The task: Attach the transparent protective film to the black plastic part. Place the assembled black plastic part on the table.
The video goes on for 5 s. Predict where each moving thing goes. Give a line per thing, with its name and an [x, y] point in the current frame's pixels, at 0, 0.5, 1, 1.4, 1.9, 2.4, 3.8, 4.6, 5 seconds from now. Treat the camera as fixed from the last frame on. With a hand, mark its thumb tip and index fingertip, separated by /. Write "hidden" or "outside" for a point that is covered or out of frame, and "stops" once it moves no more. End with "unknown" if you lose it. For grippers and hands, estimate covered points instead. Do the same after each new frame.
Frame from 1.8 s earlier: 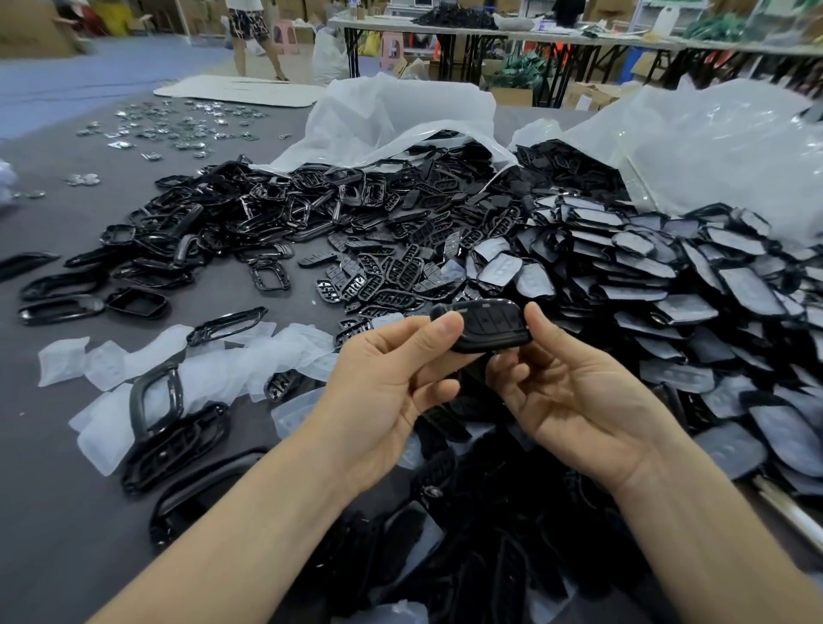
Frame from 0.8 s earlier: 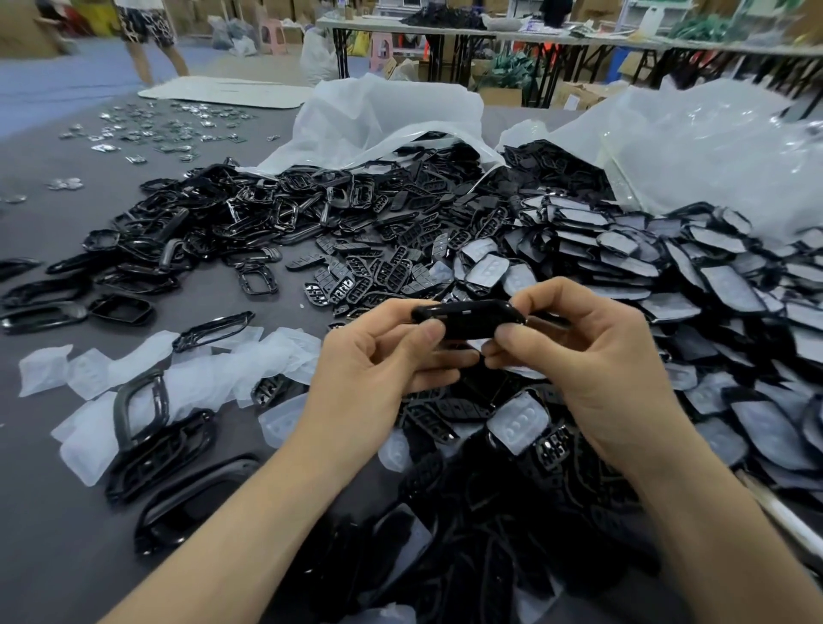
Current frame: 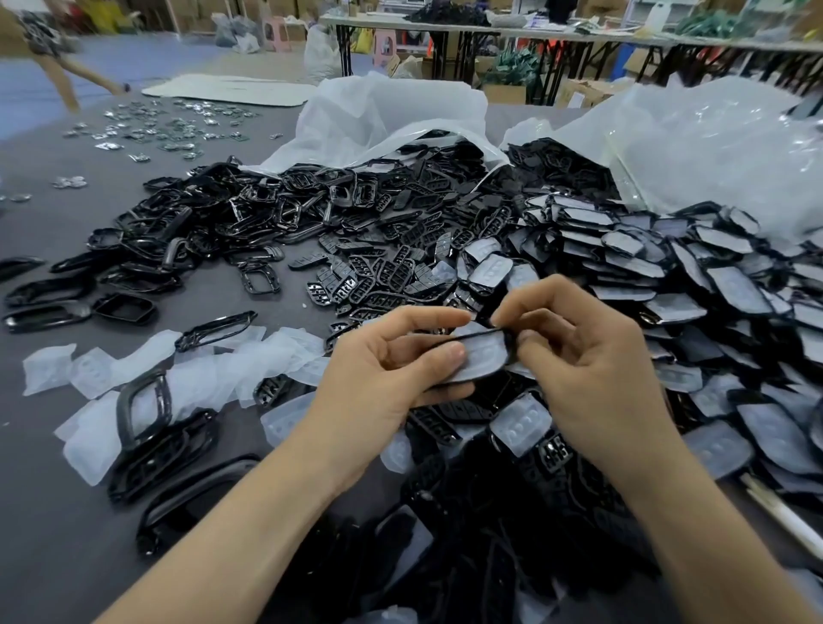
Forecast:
black key fob shell with translucent film: [473, 355] [458, 356] [462, 369] [458, 368] [470, 352] [467, 356] [726, 375] [682, 309] [682, 309]
left hand: [462, 357]/[476, 328] [458, 349]/[474, 321] [470, 354]/[481, 312] [460, 354]/[470, 354] [440, 350]/[463, 335] [454, 358]/[468, 329] [412, 381]/[409, 337] [406, 361]/[404, 308] [424, 333]/[413, 330]
right hand: [516, 341]/[494, 328] [479, 340]/[476, 343] [478, 360]/[472, 356] [470, 353]/[468, 356] [492, 339]/[489, 335] [487, 351]/[486, 343] [786, 391]/[782, 382] [438, 348]/[407, 331] [437, 374]/[420, 343]

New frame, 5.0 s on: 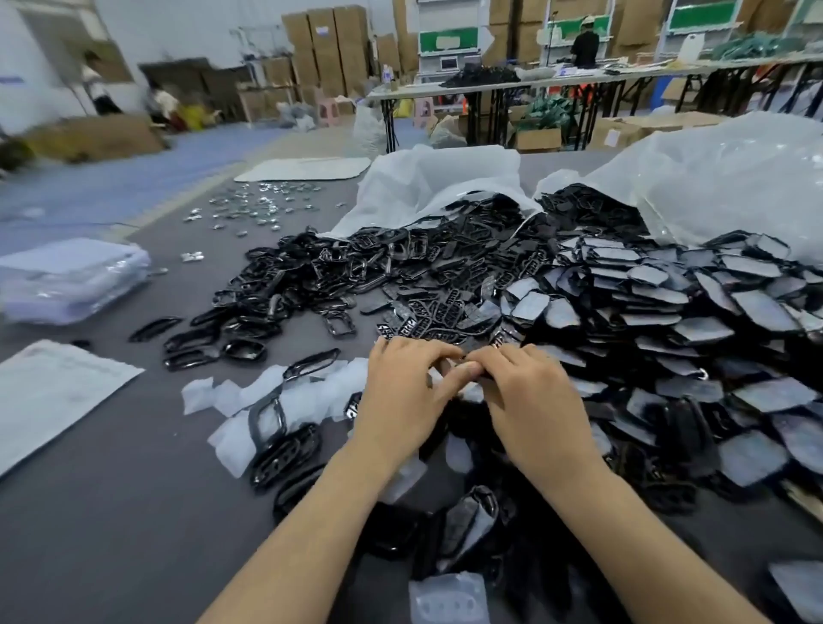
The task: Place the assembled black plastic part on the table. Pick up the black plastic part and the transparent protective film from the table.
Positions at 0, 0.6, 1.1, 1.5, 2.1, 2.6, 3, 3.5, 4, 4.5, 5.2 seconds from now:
glossy black plastic frame: hidden hidden [390, 280] [486, 349] [500, 321] [510, 326] [524, 337] [517, 338] [522, 334] [544, 355] [555, 358]
black button insert: hidden hidden hidden [501, 315] [555, 332] [564, 335] [555, 336] [552, 337] [546, 374] [553, 369] [554, 352]
left hand: [476, 357]/[466, 356] [357, 315]/[379, 321] [388, 287]/[382, 288] [490, 317]/[514, 333] [480, 338]/[483, 321] [498, 348]/[502, 343] [506, 350]/[510, 353] [502, 346]/[504, 350] [502, 344]/[519, 342] [523, 353]/[550, 350] [530, 369]/[543, 365]
right hand: [488, 392]/[473, 366] [477, 403]/[456, 387] [494, 361]/[476, 346] [507, 328]/[501, 314] [563, 345]/[561, 339] [564, 339]/[559, 348] [560, 347]/[558, 345] [561, 345]/[548, 344] [556, 350]/[540, 352] [561, 353]/[557, 339] [572, 339]/[563, 342]

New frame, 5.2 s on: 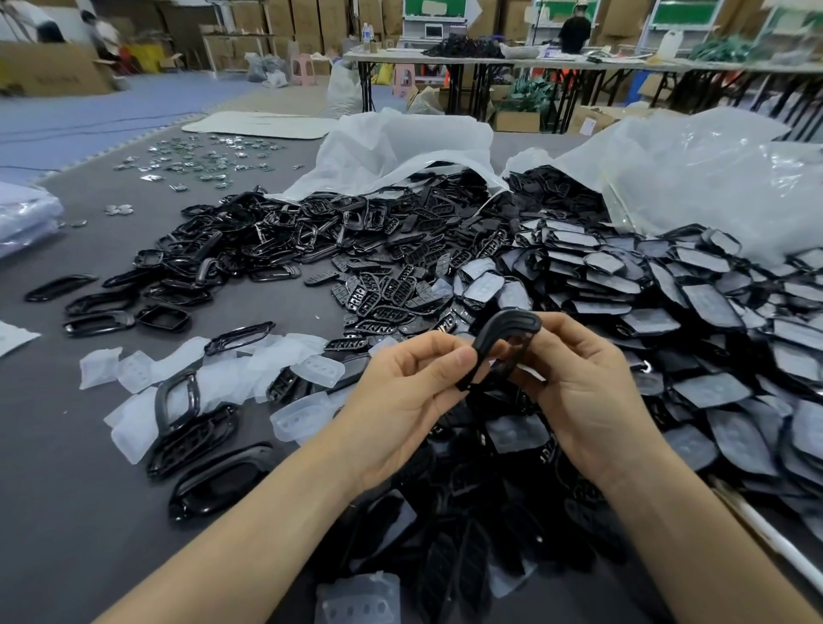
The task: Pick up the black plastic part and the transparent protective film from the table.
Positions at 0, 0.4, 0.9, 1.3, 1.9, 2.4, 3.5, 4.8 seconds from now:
glossy black plastic frame: [498, 345] [465, 319] [449, 316] [466, 332] [486, 340] [484, 358] [480, 349] [472, 352]
black button insert: [498, 339] [500, 329] [502, 331] [506, 331] [506, 330] [458, 328] [476, 351] [472, 353]
left hand: [469, 356]/[484, 353] [443, 327]/[470, 321] [448, 336]/[444, 311] [464, 348]/[456, 306] [465, 355]/[491, 329] [476, 352]/[469, 341] [470, 340]/[463, 312] [453, 347]/[464, 337]
right hand: [518, 325]/[508, 328] [521, 326]/[509, 331] [517, 327]/[514, 332] [511, 334]/[508, 332] [501, 340]/[501, 338] [494, 346]/[501, 353] [491, 353]/[491, 356] [482, 361]/[488, 361]

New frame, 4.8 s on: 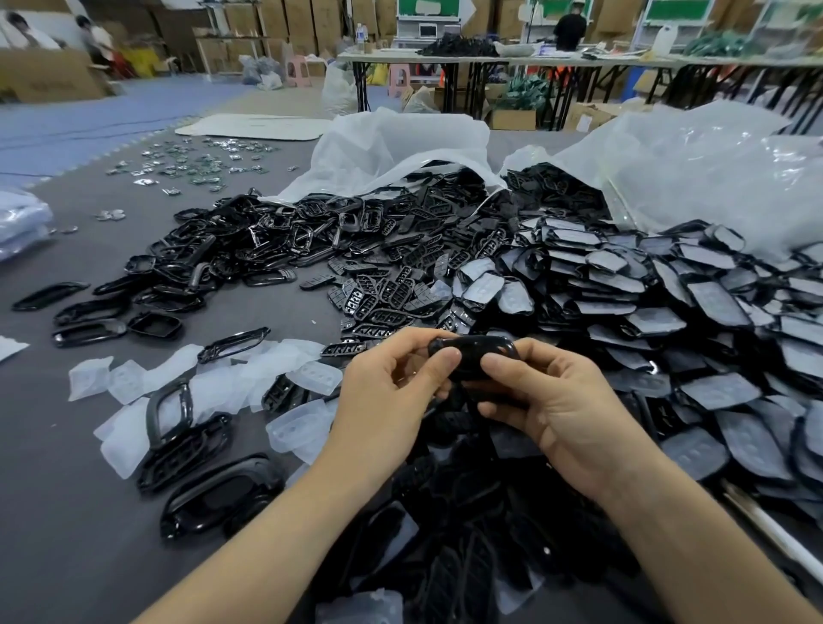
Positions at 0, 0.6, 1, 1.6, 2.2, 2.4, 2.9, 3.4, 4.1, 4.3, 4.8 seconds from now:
glossy black plastic frame: [473, 356] [468, 352] [463, 351] [456, 355] [466, 344] [485, 381] [459, 382] [469, 432] stops
black button insert: [473, 358] [469, 353] [464, 352] [458, 353] [469, 342] [469, 356] [471, 393] [472, 432] stops
translucent protective film: hidden hidden hidden hidden hidden hidden hidden hidden [424, 330] [463, 357] [473, 345]
left hand: [454, 352]/[465, 342] [444, 341]/[452, 339] [441, 340]/[447, 336] [439, 335]/[455, 344] [428, 323]/[472, 340] [490, 378]/[484, 388] [470, 372]/[471, 339] [325, 361]/[356, 353] [409, 332]/[425, 296] [448, 357]/[465, 325] [456, 352]/[460, 350]
right hand: [484, 367]/[490, 367] [489, 364]/[498, 362] [489, 364]/[499, 356] [484, 374]/[484, 357] [516, 332]/[518, 335] [479, 367]/[501, 356] [480, 374]/[477, 357] [474, 400]/[461, 375] [480, 352]/[475, 336] [468, 363]/[466, 342] [495, 343]/[494, 343]

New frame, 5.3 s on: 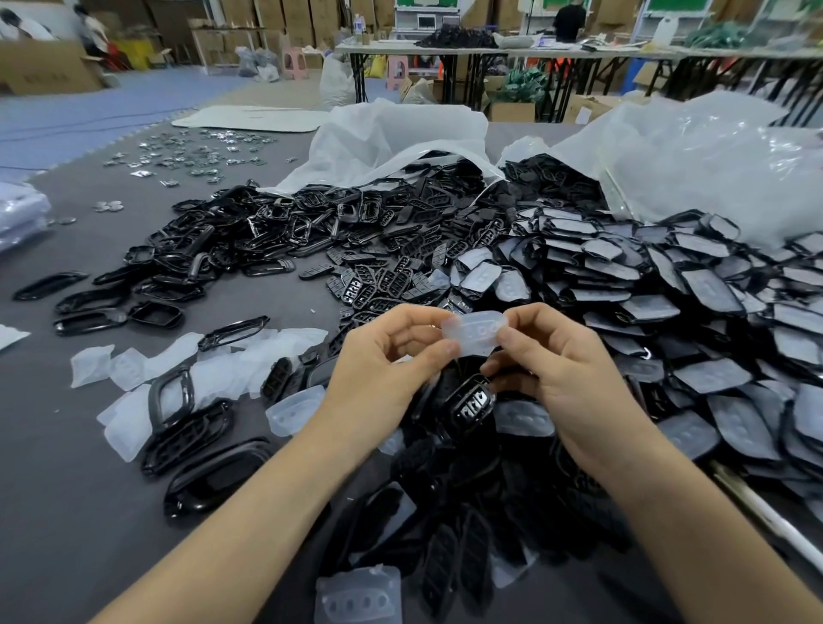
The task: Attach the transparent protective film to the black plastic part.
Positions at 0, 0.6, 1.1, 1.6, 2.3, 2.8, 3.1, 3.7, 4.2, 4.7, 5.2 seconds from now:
glossy black plastic frame: [467, 407] [467, 407] [467, 407] [464, 402] [458, 341] [469, 353] [477, 359] [495, 359] [489, 362] stops
translucent protective film: [473, 333] [497, 327] [502, 323] [504, 326] [474, 357] [480, 359] [485, 364] [496, 360] [492, 363] stops
left hand: [460, 347]/[461, 323] [450, 336]/[454, 306] [477, 400]/[450, 386] [485, 406]/[473, 384] [465, 345]/[474, 318] [471, 357]/[482, 322] [473, 359]/[493, 327] [481, 370]/[506, 328] [473, 361]/[508, 345] [475, 356]/[504, 348] [469, 359]/[501, 347]
right hand: [494, 329]/[491, 333] [527, 328]/[516, 323] [521, 310]/[515, 307] [517, 314]/[527, 297] [492, 339]/[494, 331] [471, 337]/[489, 335] [481, 346]/[499, 309] [501, 340]/[523, 326] [500, 343]/[503, 321] [492, 332]/[492, 332] [493, 331]/[488, 335]

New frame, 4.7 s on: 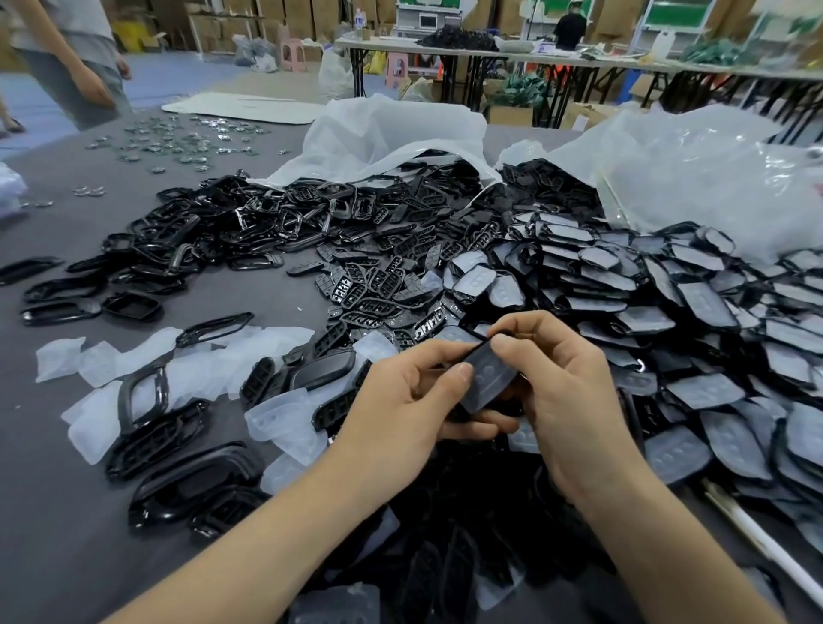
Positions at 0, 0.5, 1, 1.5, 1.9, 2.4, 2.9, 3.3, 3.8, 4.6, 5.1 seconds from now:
glossy black plastic frame: [485, 374] [479, 377] [474, 363] [466, 367] [463, 371] [462, 380] [465, 383] [477, 363] [469, 350] [481, 346] [481, 343]
translucent protective film: [486, 376] [480, 378] [474, 364] [467, 369] [463, 371] [462, 380] [465, 383] [479, 362] hidden hidden hidden
left hand: [467, 365]/[497, 359] [461, 368]/[494, 357] [451, 349]/[488, 348] [455, 356]/[486, 342] [473, 375]/[490, 346] [458, 381]/[479, 363] [452, 370]/[447, 386] [487, 385]/[494, 322] [453, 359]/[472, 333] [450, 340]/[476, 349] [450, 333]/[485, 328]
right hand: [485, 341]/[486, 342] [486, 339]/[481, 344] [500, 320]/[475, 344] [479, 346]/[478, 344] [477, 349]/[476, 345] [476, 371]/[479, 361] [471, 372]/[482, 369] [491, 361]/[497, 349] [506, 332]/[492, 334] [515, 319]/[492, 330] [522, 314]/[495, 327]

